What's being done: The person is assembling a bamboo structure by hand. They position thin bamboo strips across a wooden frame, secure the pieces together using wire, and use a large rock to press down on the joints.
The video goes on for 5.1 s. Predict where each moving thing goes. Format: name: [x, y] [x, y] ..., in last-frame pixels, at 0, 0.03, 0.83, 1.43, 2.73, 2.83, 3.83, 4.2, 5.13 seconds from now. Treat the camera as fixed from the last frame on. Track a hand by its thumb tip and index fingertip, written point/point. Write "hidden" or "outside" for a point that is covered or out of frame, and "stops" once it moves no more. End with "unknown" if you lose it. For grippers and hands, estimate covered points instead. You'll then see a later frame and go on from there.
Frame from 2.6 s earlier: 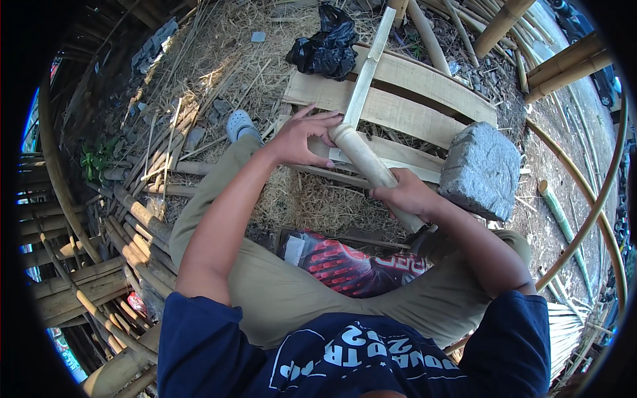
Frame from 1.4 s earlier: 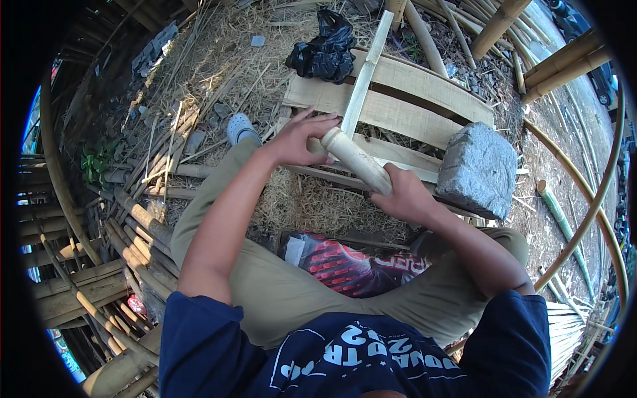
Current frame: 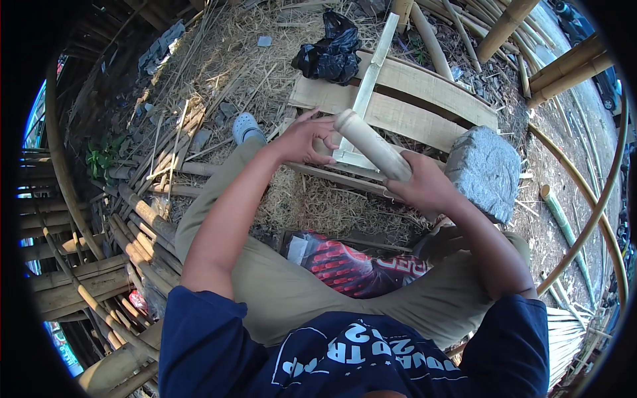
thick bamboo tube mallet: [386, 159] [387, 159] [387, 172] [394, 144] [384, 151] [384, 150] [382, 149] stops
left hand: [329, 164]/[326, 151] [330, 163]/[326, 151] [330, 165]/[324, 152] [333, 165]/[340, 146] [339, 125]/[337, 123] [342, 124]/[339, 124] [337, 125]/[334, 123] [337, 127]/[336, 123] [330, 144]/[329, 110]
right hand: [391, 178]/[398, 162] [390, 178]/[396, 164] [386, 183]/[392, 181] [387, 170]/[399, 156] stops

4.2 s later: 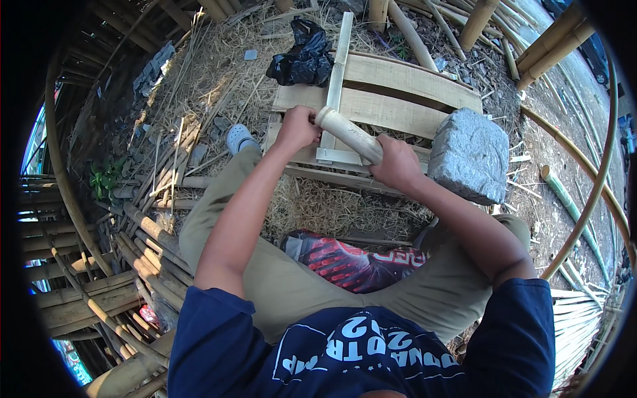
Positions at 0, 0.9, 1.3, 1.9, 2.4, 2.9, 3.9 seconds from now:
thick bamboo tube mallet: [363, 143] [362, 144] [360, 144] [361, 146] [365, 137] [336, 171] [365, 163]
left hand: [321, 128]/[320, 125] [316, 144]/[311, 113] [321, 155]/[284, 108] [319, 151]/[265, 126] [322, 153]/[266, 125] [316, 151]/[270, 129] [315, 162]/[265, 119]
right hand: [374, 165]/[378, 148] [375, 165]/[379, 149] [375, 163]/[378, 149] [372, 164]/[376, 149] [375, 163]/[381, 143] [348, 191]/[330, 156] [384, 180]/[387, 165]

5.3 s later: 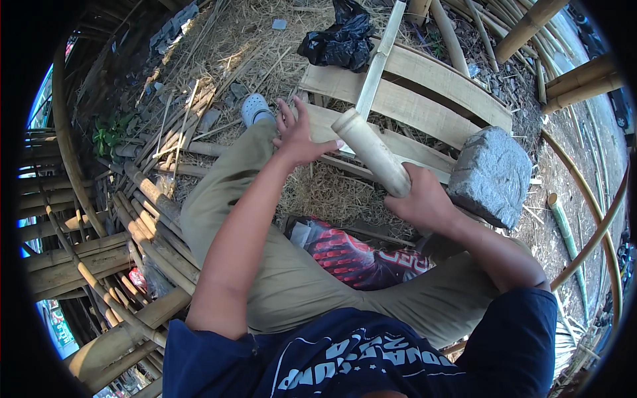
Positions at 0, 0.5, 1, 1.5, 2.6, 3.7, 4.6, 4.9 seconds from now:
thick bamboo tube mallet: [383, 165] [388, 149] [386, 157] [378, 173] [395, 140] [396, 161] [383, 158] [373, 172]
right hand: [391, 199]/[397, 181] [399, 184]/[408, 170] [393, 192]/[403, 176] [388, 195]/[396, 181] [390, 182]/[400, 170] [384, 189]/[388, 188] [389, 188]/[398, 175] [381, 200]/[391, 180]

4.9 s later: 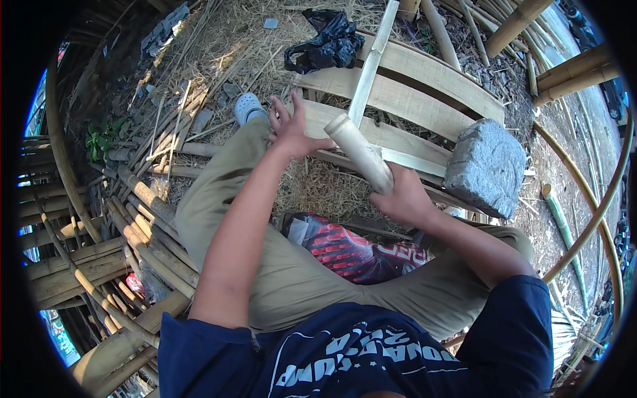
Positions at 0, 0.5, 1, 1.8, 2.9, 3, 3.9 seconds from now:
thick bamboo tube mallet: [369, 165] [393, 149] [402, 133] [401, 133] [385, 164] [386, 166] [394, 153]
left hand: [334, 146]/[291, 90] [338, 153]/[345, 102] [334, 158]/[361, 123] [332, 142]/[361, 133] [336, 143]/[368, 91] [337, 142]/[368, 86] [322, 184]/[336, 151]
right hand: [378, 192]/[387, 173] [396, 182]/[404, 170] [407, 168]/[413, 156] [404, 166]/[412, 156] [393, 191]/[402, 177] [394, 193]/[402, 177] [400, 185]/[404, 175]

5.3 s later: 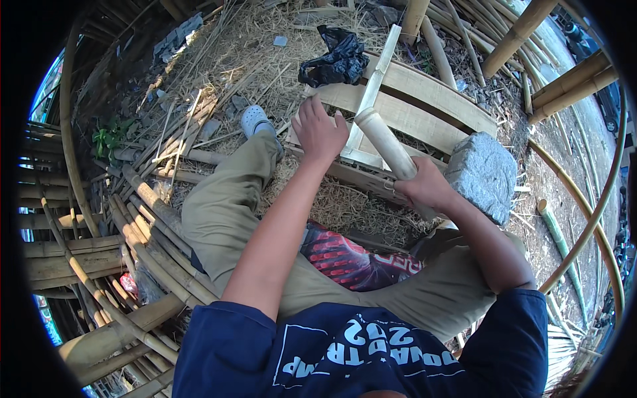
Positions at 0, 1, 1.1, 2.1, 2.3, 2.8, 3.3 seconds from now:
thick bamboo tube mallet: [396, 158] [382, 178] [382, 178] [381, 173] [382, 175] [385, 172] [385, 179]
left hand: [336, 116]/[316, 98] [340, 146]/[313, 109] [342, 149]/[312, 111] [342, 152]/[293, 155] [344, 151]/[293, 153] [343, 153]/[301, 149] [339, 154]/[298, 152]
right hand: [397, 186]/[402, 178] [384, 207]/[390, 194] [385, 207]/[390, 194] [382, 201]/[388, 192] [384, 203]/[390, 190] [380, 200]/[381, 194] [383, 201]/[386, 198]

